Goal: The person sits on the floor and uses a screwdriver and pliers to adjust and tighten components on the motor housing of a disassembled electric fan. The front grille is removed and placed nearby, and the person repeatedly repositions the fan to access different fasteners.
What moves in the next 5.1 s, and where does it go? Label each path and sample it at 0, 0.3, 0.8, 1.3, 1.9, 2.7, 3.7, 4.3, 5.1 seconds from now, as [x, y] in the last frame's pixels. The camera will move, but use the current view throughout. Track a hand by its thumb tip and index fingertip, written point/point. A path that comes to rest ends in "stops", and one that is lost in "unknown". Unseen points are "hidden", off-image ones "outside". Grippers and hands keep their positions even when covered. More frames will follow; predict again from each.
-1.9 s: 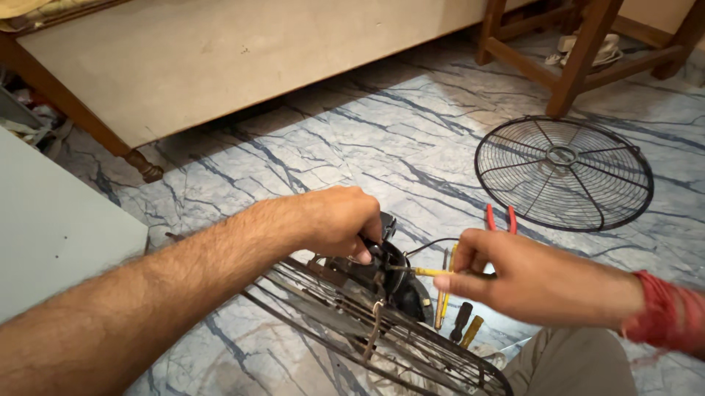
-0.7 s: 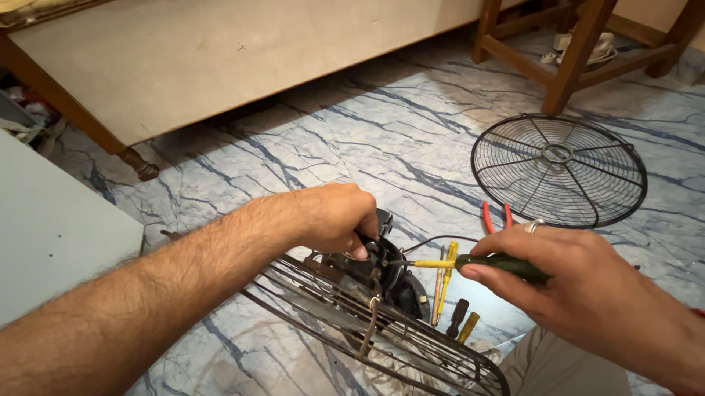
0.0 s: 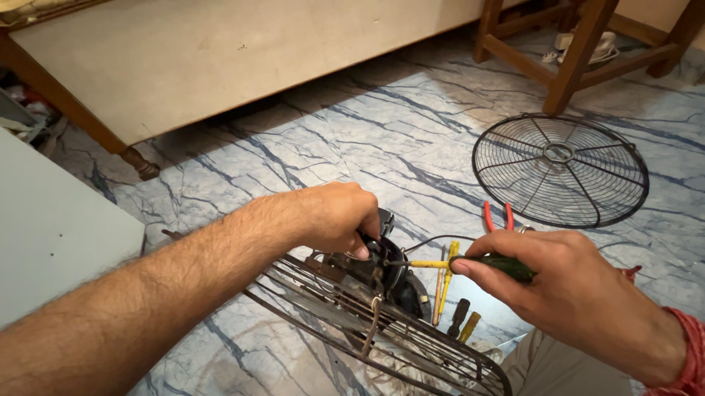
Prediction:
screwdriver with dark green handle and yellow shaft: [458, 264] [457, 264] [440, 276] [437, 273] [449, 268] [434, 265] [451, 269] [449, 270] [435, 273]
right hand: [465, 275]/[471, 261] [462, 275]/[468, 264] [486, 306]/[455, 267] [449, 291]/[474, 302] [440, 286]/[457, 274] [452, 286]/[465, 274] [465, 291]/[459, 268] [463, 291]/[460, 271] [463, 300]/[462, 280]

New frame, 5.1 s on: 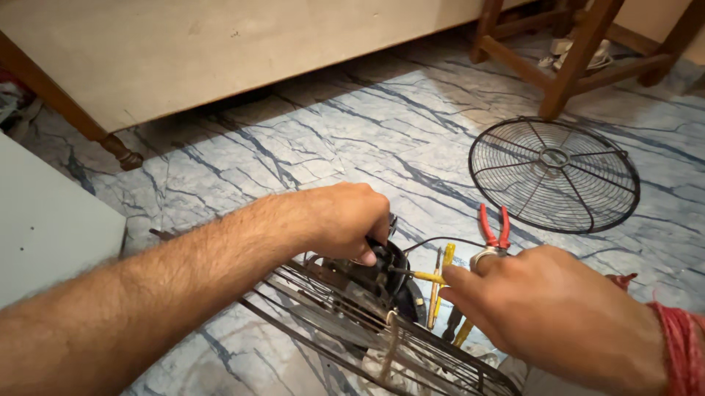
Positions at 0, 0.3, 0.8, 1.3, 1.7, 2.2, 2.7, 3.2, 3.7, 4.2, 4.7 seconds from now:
screwdriver with dark green handle and yellow shaft: [443, 280] [448, 278] [440, 277] [456, 280] [438, 274] [471, 280] [476, 281] [462, 281] [459, 281] [458, 281] [430, 279]
right hand: [472, 309]/[470, 287] [445, 271]/[468, 290] [452, 298]/[462, 291] [437, 291]/[440, 278] [460, 298]/[457, 285] [463, 290]/[466, 282] [485, 304]/[477, 276] [478, 307]/[467, 282] [473, 306]/[465, 283] [470, 306]/[461, 281] [493, 311]/[453, 268]

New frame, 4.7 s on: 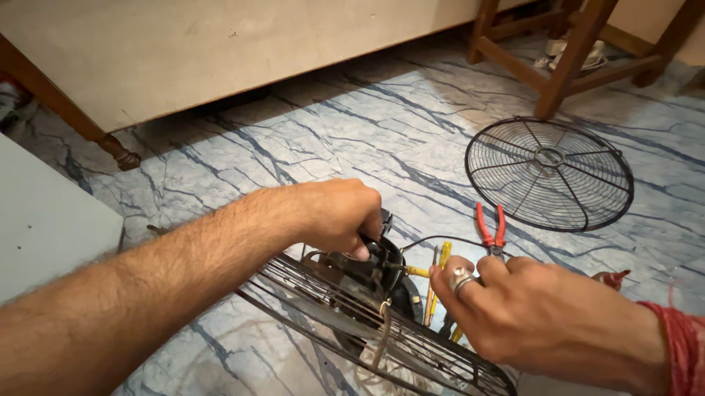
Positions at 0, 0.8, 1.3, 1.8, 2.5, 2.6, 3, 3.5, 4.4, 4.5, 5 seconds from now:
black electric table fan: [371, 301] [371, 302] [374, 305] [368, 298] [386, 276] [393, 273] [343, 273] [348, 250] [376, 230] stops
screwdriver with dark green handle and yellow shaft: [427, 273] [441, 273] [436, 272] [472, 266] [531, 281] [528, 283] [509, 290] [493, 296] [461, 273] [454, 264] [433, 269]
left hand: [361, 260]/[371, 247] [363, 260]/[374, 245] [363, 260]/[374, 245] [365, 259]/[385, 227] outside/[389, 363] outside/[382, 355] [229, 324]/[163, 247] [204, 213]/[179, 189] [365, 245]/[371, 235] stops
right hand: [490, 304]/[451, 262] [442, 277]/[453, 278] [444, 291]/[457, 289] [470, 270]/[485, 302] [522, 290]/[523, 291] [517, 294]/[519, 294] [502, 304]/[505, 301] [457, 304]/[479, 307] [423, 273]/[451, 282] [415, 262]/[446, 273] [397, 263]/[424, 274]

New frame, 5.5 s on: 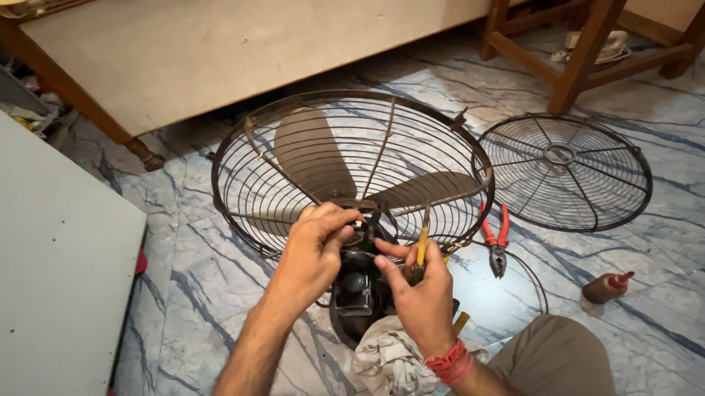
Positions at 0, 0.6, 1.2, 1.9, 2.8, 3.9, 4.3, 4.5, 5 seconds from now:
black electric table fan: [362, 218] [357, 214] [326, 213] [317, 216] stops
screwdriver with dark green handle and yellow shaft: [420, 259] [422, 243] [435, 229] [424, 233] [419, 229] [417, 229] [410, 231] [409, 234] [381, 233]
left hand: [347, 232]/[358, 216] [351, 232]/[356, 225] [338, 230]/[342, 227] stops
right hand: [382, 256]/[411, 264] [389, 255]/[411, 247] [457, 256]/[447, 221] [444, 249]/[434, 216] [455, 233]/[426, 210] [447, 235]/[428, 213] [447, 237]/[418, 207] [444, 256]/[418, 215] [435, 223]/[386, 215]

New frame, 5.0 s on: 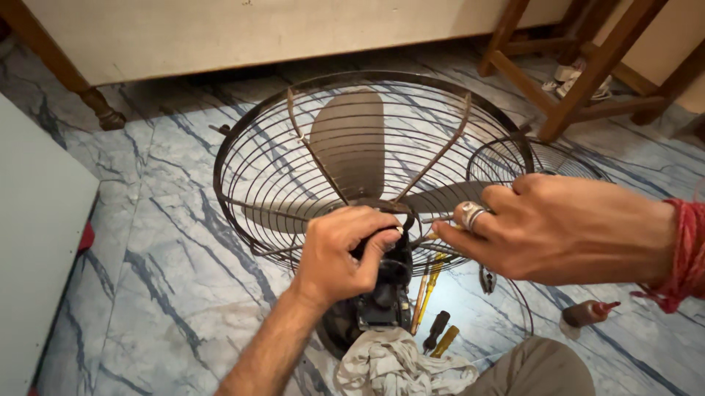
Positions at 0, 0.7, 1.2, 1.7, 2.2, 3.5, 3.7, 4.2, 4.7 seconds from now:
black electric table fan: [366, 205] [368, 195] [365, 195] [374, 197] [373, 193] [387, 199] stops
screwdriver with dark green handle and yellow shaft: [433, 234] [434, 235] [447, 233] [451, 235] [449, 240] [501, 239] [485, 237] [474, 234] [470, 236]
left hand: [393, 232]/[394, 221] [391, 229]/[392, 218] [392, 231]/[391, 220] [392, 229]/[396, 219] [390, 227]/[395, 216] [398, 220]/[402, 216] stops
right hand: [499, 231]/[442, 216] [500, 236]/[439, 216] [452, 232]/[461, 240] [514, 267]/[471, 227] [522, 251]/[464, 226] [513, 262]/[499, 229] [527, 255]/[497, 219] [526, 252]/[496, 224] [523, 251]/[493, 224]

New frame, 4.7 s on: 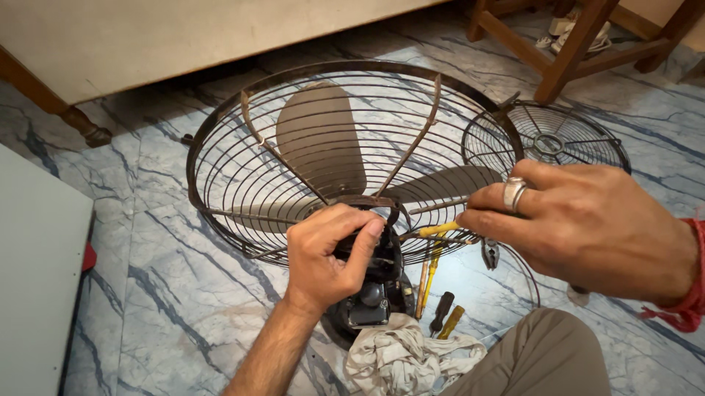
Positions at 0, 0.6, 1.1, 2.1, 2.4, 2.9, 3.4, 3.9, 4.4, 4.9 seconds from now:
screwdriver with dark green handle and yellow shaft: [452, 227] [451, 226] [433, 227] [466, 228] [440, 229] [475, 229] [439, 235] [471, 226] [452, 265] [488, 249]
right hand: [507, 238]/[474, 212] [505, 237]/[476, 215] [499, 234]/[447, 220] [481, 254]/[483, 236] [503, 233]/[453, 213] [461, 227]/[482, 243] [510, 253]/[464, 225] [453, 220]/[480, 239] [491, 282]/[469, 258] [502, 270]/[489, 233]

